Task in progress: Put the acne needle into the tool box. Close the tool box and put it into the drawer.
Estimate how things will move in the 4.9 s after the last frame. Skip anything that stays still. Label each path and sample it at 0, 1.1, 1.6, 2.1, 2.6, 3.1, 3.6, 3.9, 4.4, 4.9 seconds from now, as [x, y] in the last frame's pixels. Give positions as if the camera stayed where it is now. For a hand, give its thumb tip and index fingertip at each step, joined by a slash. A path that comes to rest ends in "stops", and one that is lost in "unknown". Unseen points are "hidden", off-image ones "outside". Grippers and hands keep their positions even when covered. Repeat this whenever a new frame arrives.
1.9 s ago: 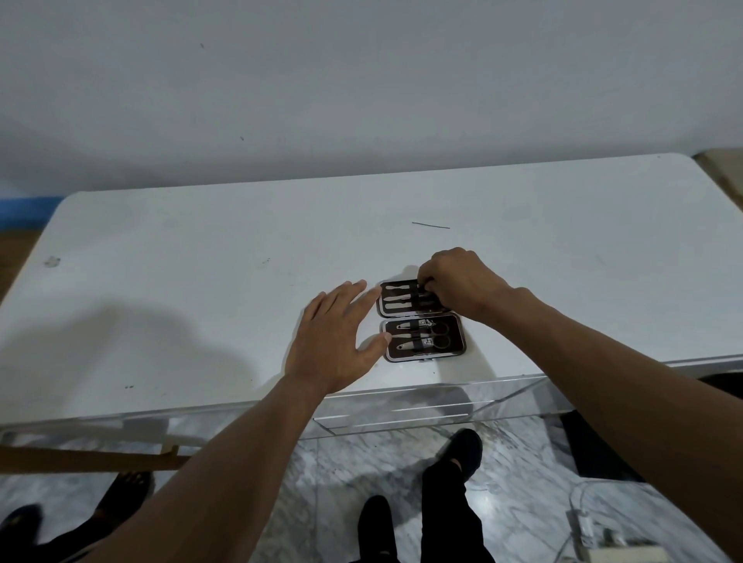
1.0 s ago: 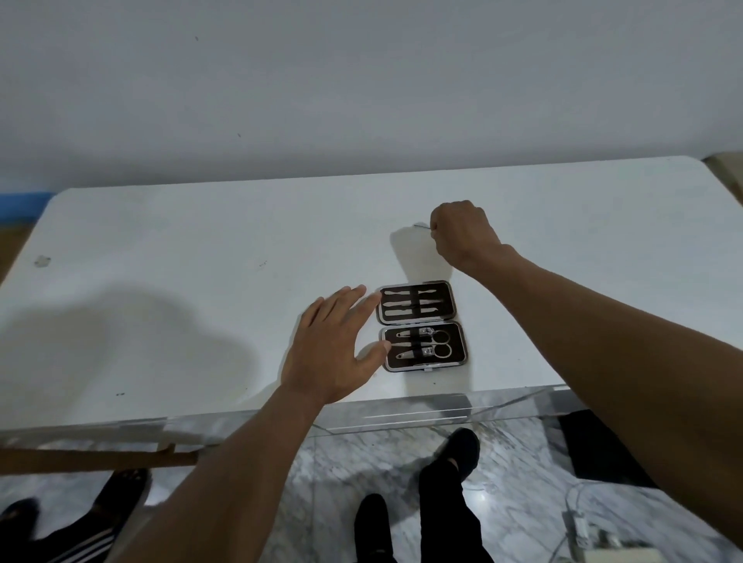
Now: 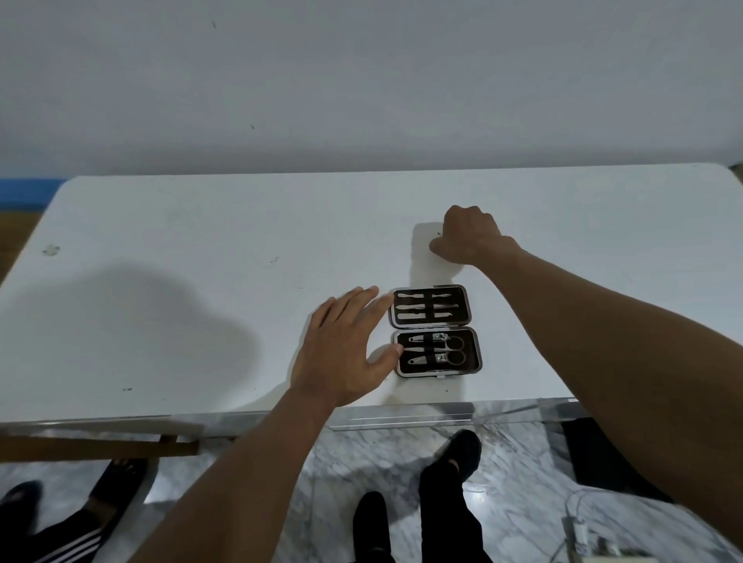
thin metal acne needle: hidden [462, 288] [451, 296] [434, 297] [424, 298] [423, 299] [424, 301] [424, 301] [427, 303] [430, 296]
left hand: [394, 342]/[385, 291] [393, 341]/[386, 291] [393, 341]/[386, 291] [394, 340]/[387, 291] [393, 340]/[386, 291] [394, 340]/[387, 291] [395, 341]/[384, 293] [401, 336]/[384, 291] [394, 346]/[400, 338] [396, 344]/[395, 303]
right hand: [440, 241]/[451, 238] [485, 285]/[471, 285] [482, 287]/[465, 293] [468, 289]/[452, 295] [457, 290]/[438, 293] [460, 284]/[443, 287] [468, 318]/[468, 309] [477, 352]/[464, 315] [481, 350]/[464, 319] [466, 338]/[467, 314]

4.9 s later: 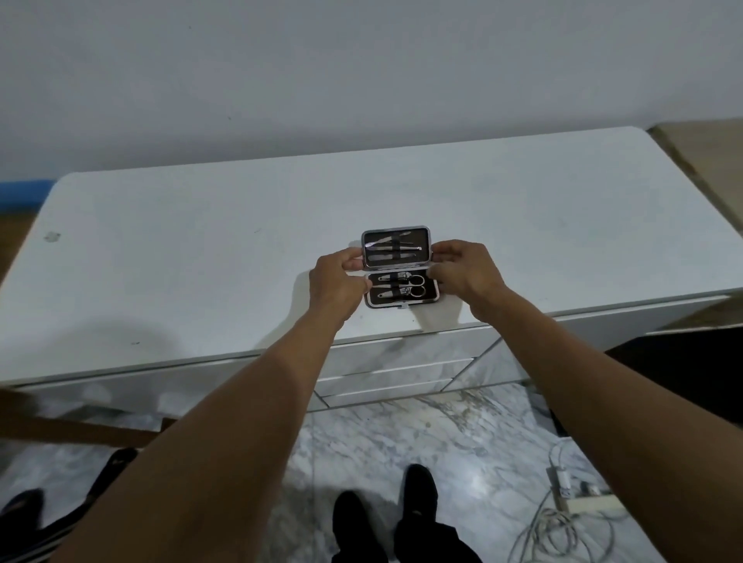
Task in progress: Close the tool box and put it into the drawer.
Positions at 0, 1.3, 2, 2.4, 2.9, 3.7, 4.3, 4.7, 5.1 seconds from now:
brown checkered manicure tool box: [399, 268] [400, 283] [403, 283] [403, 283] [403, 283] [403, 283] [398, 283] [401, 289] [432, 360]
white drawer: [389, 353] [389, 353] [389, 353] [400, 352] [407, 393] [421, 472] stops
left hand: [367, 286]/[365, 253] [376, 294]/[366, 275] [371, 312]/[371, 290] [390, 375]/[359, 346] [392, 417]/[366, 385] [398, 503]/[376, 457] [379, 329]/[361, 295] [383, 332]/[360, 297] [381, 349]/[361, 310]
right hand: [425, 273]/[426, 255] [428, 288]/[431, 284] [434, 327]/[432, 313] [431, 372]/[437, 328] [439, 401]/[447, 381] [458, 491]/[473, 482] [411, 299]/[414, 270] [410, 314]/[416, 282] [437, 396]/[443, 347]

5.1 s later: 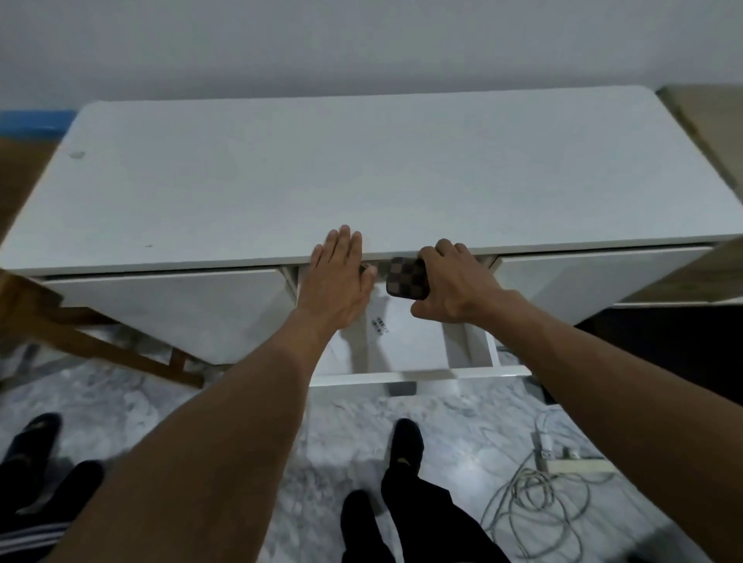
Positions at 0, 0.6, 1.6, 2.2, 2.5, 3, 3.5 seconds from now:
brown checkered manicure tool box: [414, 279] [401, 309] [393, 303] [399, 328] [399, 328] [399, 328] hidden
white drawer: [401, 384] [401, 384] [401, 384] [398, 384] [398, 383] [396, 340] [390, 291]
left hand: [368, 265]/[353, 231] [371, 268]/[353, 235] [370, 273]/[351, 235] [371, 410]/[350, 360] [372, 425]/[346, 380] [368, 372]/[346, 331] [364, 310]/[343, 274]
right hand: [415, 304]/[425, 266] [404, 329]/[405, 293] [401, 312]/[406, 285] [422, 400]/[434, 366] [428, 428]/[443, 374] [418, 374]/[435, 321] [407, 313]/[425, 265]

